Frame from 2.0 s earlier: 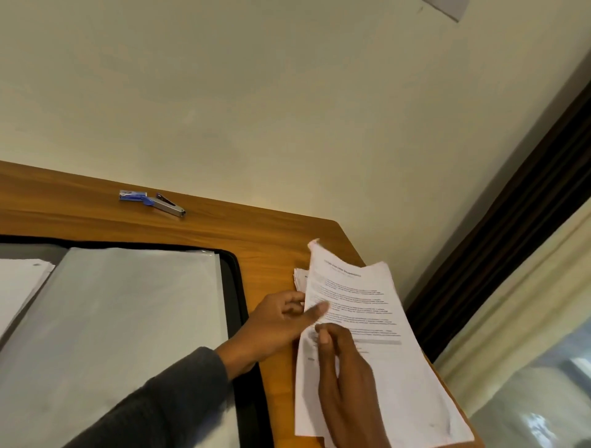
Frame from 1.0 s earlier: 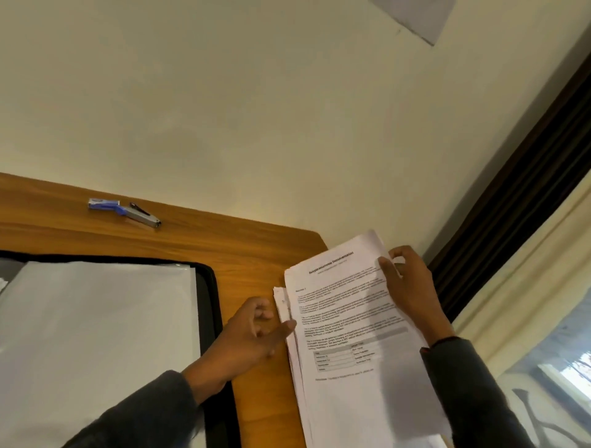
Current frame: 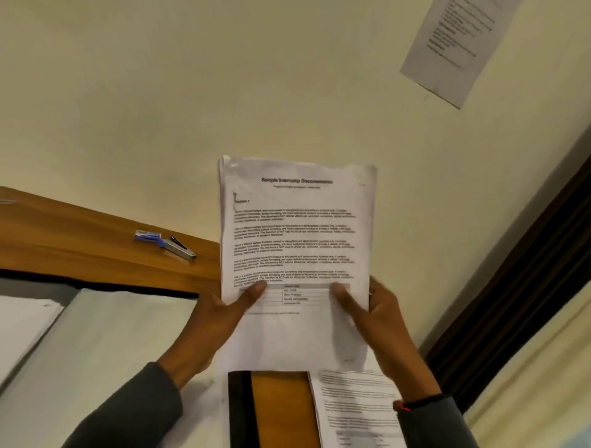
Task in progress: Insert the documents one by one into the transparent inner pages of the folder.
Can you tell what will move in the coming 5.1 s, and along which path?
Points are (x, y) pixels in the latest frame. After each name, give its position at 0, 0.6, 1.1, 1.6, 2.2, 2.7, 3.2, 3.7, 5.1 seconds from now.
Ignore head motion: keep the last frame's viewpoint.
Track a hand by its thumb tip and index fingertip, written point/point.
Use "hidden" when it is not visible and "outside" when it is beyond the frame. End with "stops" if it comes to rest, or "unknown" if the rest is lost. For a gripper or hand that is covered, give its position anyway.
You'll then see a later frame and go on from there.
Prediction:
stapled printed document: (295, 263) (291, 262) (209, 244) (184, 257) (261, 239) (274, 237) (237, 196) (175, 218) (172, 271)
left hand: (264, 281)/(257, 263) (254, 286)/(248, 269) (174, 266)/(170, 248) (151, 275)/(141, 261) (166, 315)/(158, 299) (156, 309)/(152, 302) (165, 301)/(170, 286) (174, 293)/(183, 277) (159, 289)/(147, 289)
right hand: (336, 287)/(339, 273) (310, 304)/(320, 291) (230, 280)/(232, 263) (215, 314)/(217, 280) (252, 278)/(263, 261) (241, 269)/(260, 252) (198, 241)/(219, 221) (179, 277)/(183, 245) (194, 279)/(192, 269)

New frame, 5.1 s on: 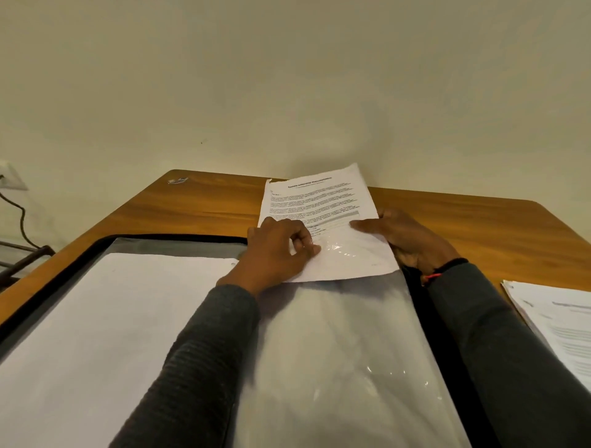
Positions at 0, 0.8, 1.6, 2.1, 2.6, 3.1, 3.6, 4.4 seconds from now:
stapled printed document: (325, 222) (320, 264) (327, 298) (325, 319) (323, 341) (324, 361) (327, 378) (119, 378)
left hand: (319, 242)/(308, 243) (300, 247)/(293, 248) (302, 246)/(302, 244) (304, 244)/(303, 241) (305, 242)/(304, 241) (303, 242)/(301, 238) (303, 244)/(302, 242) (363, 374)/(338, 307)
right hand: (350, 228)/(344, 217) (352, 235)/(344, 228) (357, 241)/(354, 212) (352, 226)/(349, 221) (346, 235)/(337, 229) (333, 230)/(333, 250) (345, 244)/(341, 248) (435, 436)/(454, 360)

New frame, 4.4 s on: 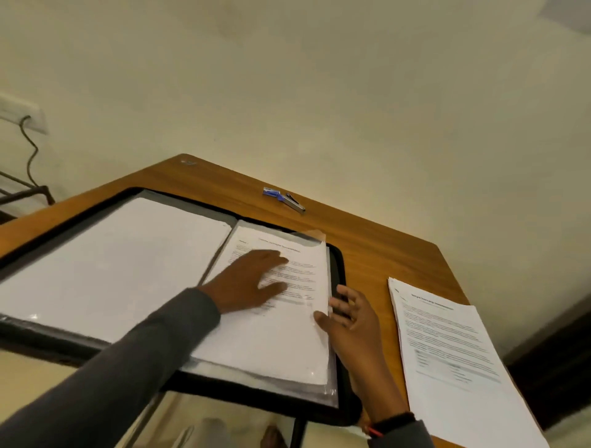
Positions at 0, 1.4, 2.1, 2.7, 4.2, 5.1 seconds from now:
stapled printed document: (452, 360) (452, 360) (428, 354) (425, 305) (421, 261) (324, 205)
left hand: (289, 285)/(285, 259) (246, 288)/(232, 243) (364, 340)/(352, 310) (372, 322)/(348, 295) (392, 290)/(394, 269) (281, 188)/(288, 198)
right hand: (315, 313)/(335, 285) (296, 342)/(325, 307) (463, 395)/(495, 395) (497, 345)/(520, 333) (440, 321)/(463, 311) (334, 232)/(338, 215)

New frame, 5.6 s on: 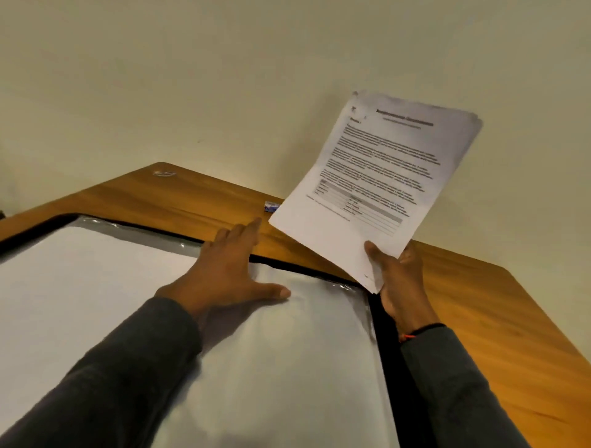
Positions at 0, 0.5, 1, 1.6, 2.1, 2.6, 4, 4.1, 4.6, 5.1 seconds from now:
stapled printed document: (379, 185) (393, 191) (419, 192) (355, 152) (323, 212) (304, 243) (302, 288) (303, 292) (287, 329) (290, 327)
left hand: (289, 291)/(260, 218) (278, 285)/(276, 268) (296, 273)/(291, 262) (302, 267)/(303, 269) (271, 258)/(267, 256) (308, 280)/(289, 267) (277, 259)/(280, 260) (276, 258)/(279, 260) (268, 269)/(267, 267) (264, 259)/(267, 261)
right hand: (364, 245)/(376, 229) (373, 237)/(388, 221) (372, 224)/(391, 205) (326, 226)/(341, 203) (338, 262)/(339, 230) (328, 282)/(320, 252) (338, 253)/(331, 249) (338, 256)/(335, 248) (337, 271)/(334, 246) (338, 252)/(345, 231)

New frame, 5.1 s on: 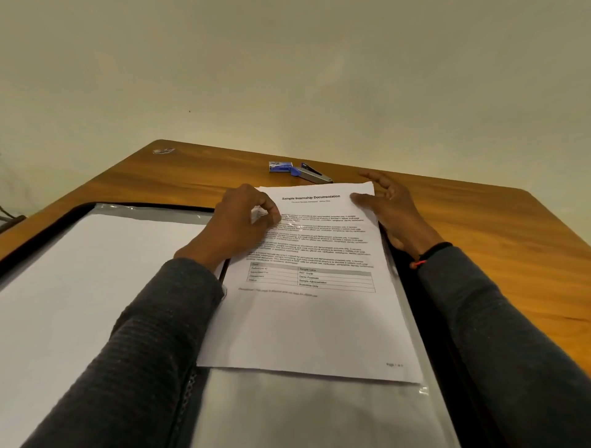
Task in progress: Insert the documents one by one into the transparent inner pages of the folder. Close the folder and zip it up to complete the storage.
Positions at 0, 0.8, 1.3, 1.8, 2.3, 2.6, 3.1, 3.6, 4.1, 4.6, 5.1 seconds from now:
stapled printed document: (314, 275) (310, 349) (309, 378) (309, 378) (309, 378) (309, 378) hidden hidden hidden hidden hidden
black zip folder with transparent sleeves: (211, 323) (211, 323) (211, 323) (211, 323) (218, 319) (216, 341) (347, 317) (331, 348) (340, 352) (341, 350) (273, 359)
left hand: (278, 216)/(282, 217) (279, 215)/(281, 217) (279, 222)/(281, 227) (115, 284)/(58, 262) outside outside unknown
right hand: (350, 198)/(355, 177) (344, 181)/(335, 235) (352, 237)/(361, 205) outside/(348, 360) outside/(356, 369) outside/(356, 394) outside unknown

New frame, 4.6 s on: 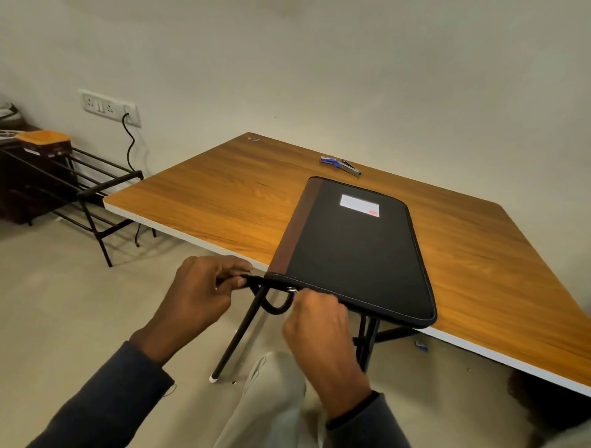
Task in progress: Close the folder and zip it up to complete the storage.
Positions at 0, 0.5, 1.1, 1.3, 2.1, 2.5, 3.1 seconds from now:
black zip folder with transparent sleeves: (351, 248) (314, 246) (274, 252) (262, 249) (275, 260) (290, 263) (337, 265)
left hand: (240, 280)/(252, 264) (244, 259)/(172, 231) (198, 271)/(190, 250) (167, 244)/(163, 232) (174, 242)/(181, 241) (235, 286)/(228, 274) (242, 247)/(245, 249)
right hand: (296, 301)/(291, 308) (345, 336)/(354, 360) (376, 304)/(381, 328) (397, 296)/(392, 303) (368, 217)/(369, 218) (335, 301)/(382, 283) (391, 285)/(393, 272)

